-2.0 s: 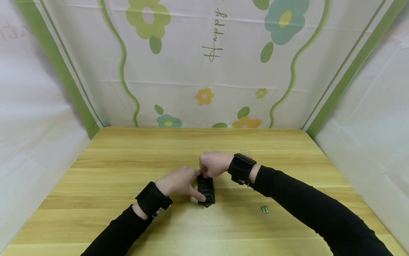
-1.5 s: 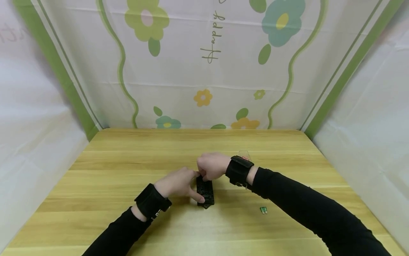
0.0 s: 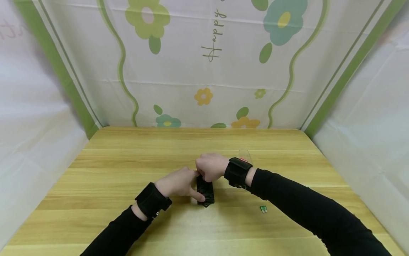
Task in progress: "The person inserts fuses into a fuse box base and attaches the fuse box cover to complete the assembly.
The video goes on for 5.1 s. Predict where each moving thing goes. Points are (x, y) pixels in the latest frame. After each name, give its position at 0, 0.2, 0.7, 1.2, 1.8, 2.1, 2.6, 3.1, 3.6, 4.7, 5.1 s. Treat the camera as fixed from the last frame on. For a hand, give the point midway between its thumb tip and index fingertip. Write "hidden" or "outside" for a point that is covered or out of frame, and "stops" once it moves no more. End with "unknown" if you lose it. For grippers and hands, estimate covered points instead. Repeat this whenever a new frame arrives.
right hand: (206, 174) (206, 174) (206, 173) (205, 175) (208, 173) (215, 169) (244, 159) (258, 168) (260, 174) (263, 176) (264, 176)

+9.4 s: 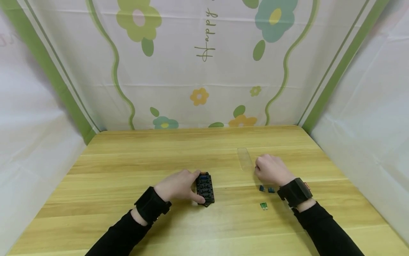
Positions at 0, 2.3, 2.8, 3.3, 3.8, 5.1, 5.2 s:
blue blade fuse: (256, 168) hidden (249, 158) (247, 159) (244, 160) (239, 164) (238, 164)

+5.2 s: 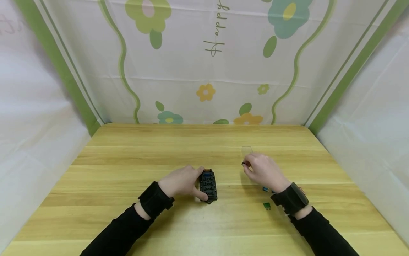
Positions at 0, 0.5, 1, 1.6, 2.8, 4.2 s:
blue blade fuse: (243, 164) (234, 165) (226, 166) (215, 171) (207, 175) hidden
right hand: (245, 167) (235, 169) (227, 169) (215, 174) (208, 179) (209, 179)

